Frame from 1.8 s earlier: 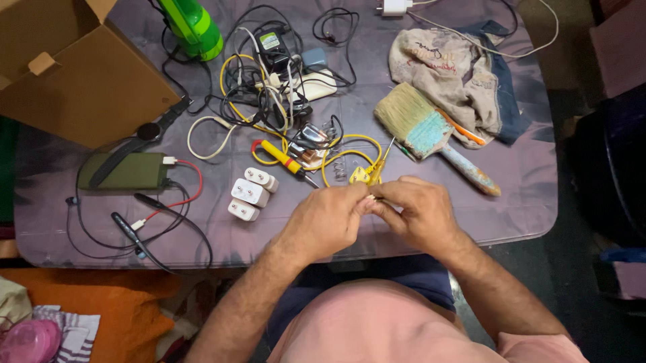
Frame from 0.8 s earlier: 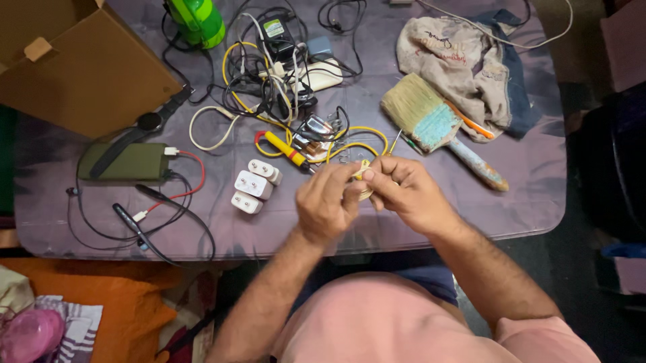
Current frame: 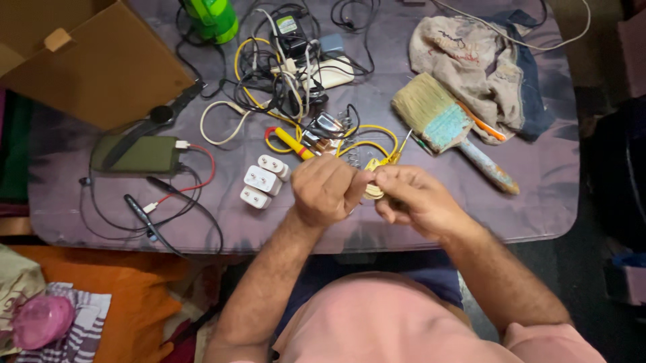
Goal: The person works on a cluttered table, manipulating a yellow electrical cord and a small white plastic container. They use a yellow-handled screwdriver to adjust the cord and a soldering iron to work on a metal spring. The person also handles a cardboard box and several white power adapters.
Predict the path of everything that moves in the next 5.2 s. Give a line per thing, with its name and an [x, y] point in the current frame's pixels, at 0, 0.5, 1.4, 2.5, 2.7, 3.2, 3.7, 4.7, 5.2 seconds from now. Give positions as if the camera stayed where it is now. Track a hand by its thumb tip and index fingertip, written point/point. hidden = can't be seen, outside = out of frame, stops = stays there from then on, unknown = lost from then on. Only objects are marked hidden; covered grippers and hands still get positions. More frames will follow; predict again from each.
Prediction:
coiled white earphones: [373, 186] [381, 191] [374, 183] [361, 168] [365, 172] [359, 170] [363, 172] [386, 225] [374, 170]
left hand: [370, 168]/[350, 182] [376, 165]/[357, 183] [358, 157]/[355, 177] [350, 164]/[345, 156] [356, 172]/[352, 165] [346, 174]/[343, 163] [348, 176]/[345, 164] [366, 220]/[366, 213] [361, 194]/[358, 182]
right hand: [384, 174]/[370, 191] [406, 154]/[401, 149] [378, 146]/[377, 144] [365, 195]/[363, 186] [378, 192]/[377, 185] [366, 200]/[366, 193] [368, 206]/[369, 199] [381, 192]/[376, 191] [375, 180]/[362, 172]

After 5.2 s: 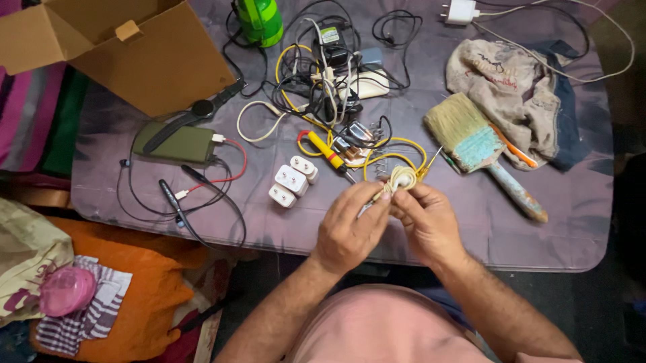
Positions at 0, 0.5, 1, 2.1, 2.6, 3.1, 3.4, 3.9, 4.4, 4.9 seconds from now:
coiled white earphones: [401, 180] [372, 177] outside hidden hidden hidden hidden hidden hidden hidden
yellow-handled screwdriver: [427, 168] [427, 168] [427, 168] [427, 168] [427, 168] [418, 163] [422, 172] [458, 173] [464, 189] [492, 181]
yellow soldering iron with cord: [340, 166] [340, 166] [340, 166] [340, 166] [340, 166] [340, 166] [340, 166] [340, 166] [358, 164] [396, 126]
left hand: [387, 202]/[385, 191] [373, 194]/[363, 167] [160, 37]/[137, 12] [310, 182]/[285, 146] [304, 175]/[283, 150] [305, 170]/[280, 148] [303, 170]/[278, 148] [306, 170]/[279, 151] [351, 186]/[359, 171] [394, 140]/[400, 119]
right hand: [400, 191]/[387, 182] [380, 191]/[374, 163] [392, 162]/[403, 135] [373, 171]/[374, 143] [416, 135]/[414, 122] [424, 193]/[421, 173] [423, 200]/[421, 176] [470, 179]/[477, 169] [466, 192]/[474, 190] [482, 182]/[476, 169]

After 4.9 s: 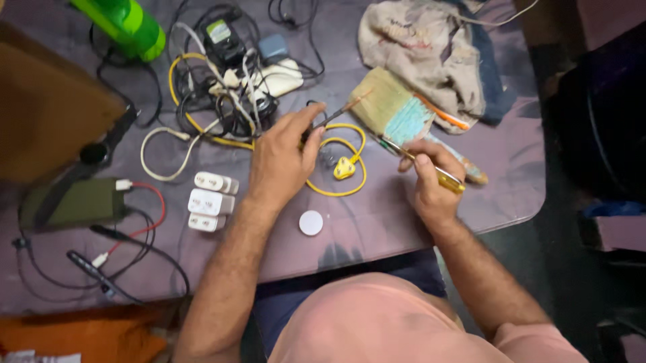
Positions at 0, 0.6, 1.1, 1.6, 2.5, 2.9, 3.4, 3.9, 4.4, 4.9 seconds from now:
yellow-handled screwdriver: [428, 166] [357, 58] [349, 52] [345, 64] [350, 75] [358, 72] [364, 73] [366, 74] [364, 77] [365, 81]
yellow soldering iron with cord: [311, 130] [308, 102] [311, 103] [313, 107] [318, 111] stops
left hand: [319, 135]/[319, 110] [321, 102]/[330, 81] [322, 101]/[324, 84] [326, 103]/[335, 93] [331, 104]/[345, 92] [329, 102]/[340, 88] [331, 102]/[340, 75] [335, 106]/[342, 86] stops
right hand: [419, 159]/[411, 145] [353, 88]/[353, 75] [361, 91]/[361, 80] [356, 97]/[355, 88] [359, 103]/[360, 95] [369, 95]/[368, 84] [368, 96]/[367, 86] [360, 98]/[363, 90] [359, 99]/[357, 89] [356, 105]/[355, 94]

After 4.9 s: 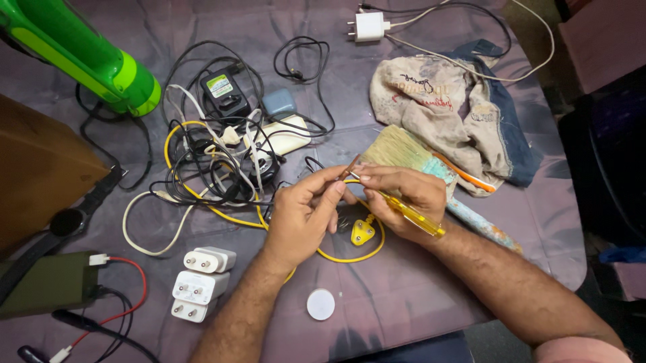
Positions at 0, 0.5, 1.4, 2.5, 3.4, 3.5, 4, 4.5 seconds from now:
yellow-handled screwdriver: [400, 207] [396, 210] [398, 209] [417, 187] [396, 203] [395, 201] stops
yellow soldering iron with cord: [325, 197] [324, 197] [320, 200] [310, 207] [302, 207] [304, 204] [302, 210] [301, 212]
left hand: [342, 187]/[352, 168] [342, 186]/[350, 167] [340, 184]/[343, 165] [353, 195]/[350, 180] [333, 183]/[330, 171] [338, 186]/[333, 177] stops
right hand: [368, 190]/[367, 179] [365, 192]/[364, 183] [365, 188]/[366, 179] [375, 170]/[371, 172] [368, 189]/[363, 176] [364, 188]/[361, 177] [355, 187]/[357, 181] [357, 186]/[359, 181]

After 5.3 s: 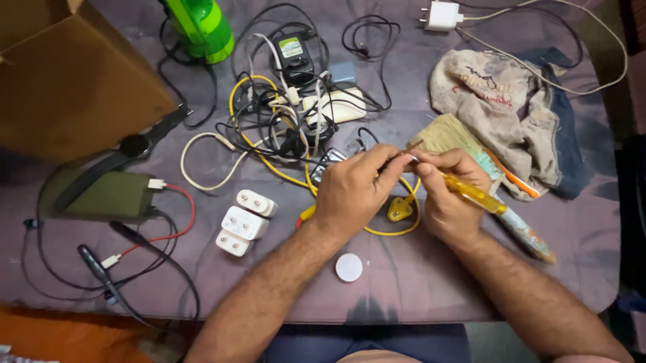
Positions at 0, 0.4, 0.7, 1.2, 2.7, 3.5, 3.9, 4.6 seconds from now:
yellow-handled screwdriver: [458, 186] [461, 170] [460, 169] [458, 176] [459, 168] [461, 170] stops
right hand: [425, 166]/[426, 163] [435, 158]/[430, 160] [434, 157]/[432, 165] [426, 164]/[427, 161] [432, 157]/[427, 159] [434, 157]/[430, 161] stops

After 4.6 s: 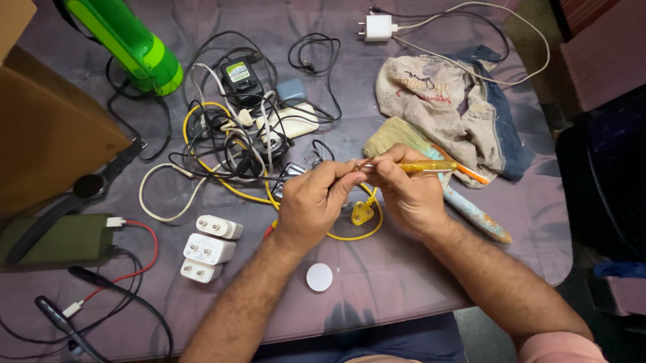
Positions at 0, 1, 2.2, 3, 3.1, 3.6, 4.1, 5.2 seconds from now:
yellow-handled screwdriver: [411, 167] [410, 174] [417, 170] [422, 166] [422, 166] [427, 162] [429, 158] [418, 161]
yellow soldering iron with cord: [322, 194] [314, 186] [316, 190] [313, 192] [313, 192] [315, 192] [314, 191] [308, 187]
left hand: [360, 175]/[351, 168] [347, 167]/[344, 158] [353, 169]/[348, 160] [355, 171]/[352, 162] [355, 171]/[352, 163] [356, 174]/[353, 164] [357, 174]/[353, 164] [353, 172]/[351, 161]

